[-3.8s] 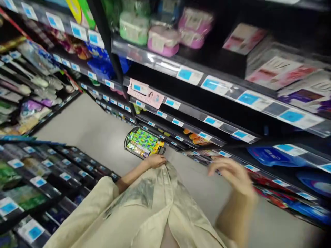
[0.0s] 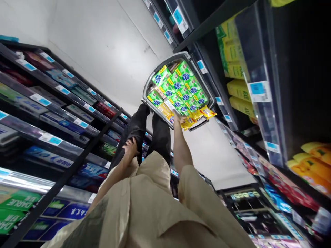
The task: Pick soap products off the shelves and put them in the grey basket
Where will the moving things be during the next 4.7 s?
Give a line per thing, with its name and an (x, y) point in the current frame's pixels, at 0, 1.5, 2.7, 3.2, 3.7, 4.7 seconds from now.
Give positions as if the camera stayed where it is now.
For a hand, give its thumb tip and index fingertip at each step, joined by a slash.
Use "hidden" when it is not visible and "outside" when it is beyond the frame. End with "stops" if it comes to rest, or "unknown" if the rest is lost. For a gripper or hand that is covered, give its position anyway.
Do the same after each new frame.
white Safeguard soap box: (170, 106) (163, 134) (141, 211) outside outside outside
right hand: (174, 110)/(182, 113) (159, 142)/(175, 129) outside/(165, 208) unknown

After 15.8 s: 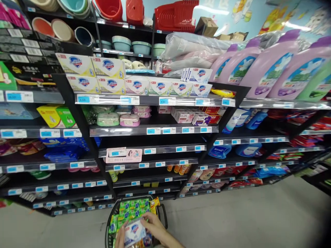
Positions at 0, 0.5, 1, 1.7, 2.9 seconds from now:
white Safeguard soap box: (134, 231) (136, 223) (135, 225) (132, 224) (142, 223)
right hand: (140, 220)/(140, 218) (142, 213)/(143, 212) (141, 218)/(141, 211) (139, 225)/(138, 213) (145, 220)/(145, 213)

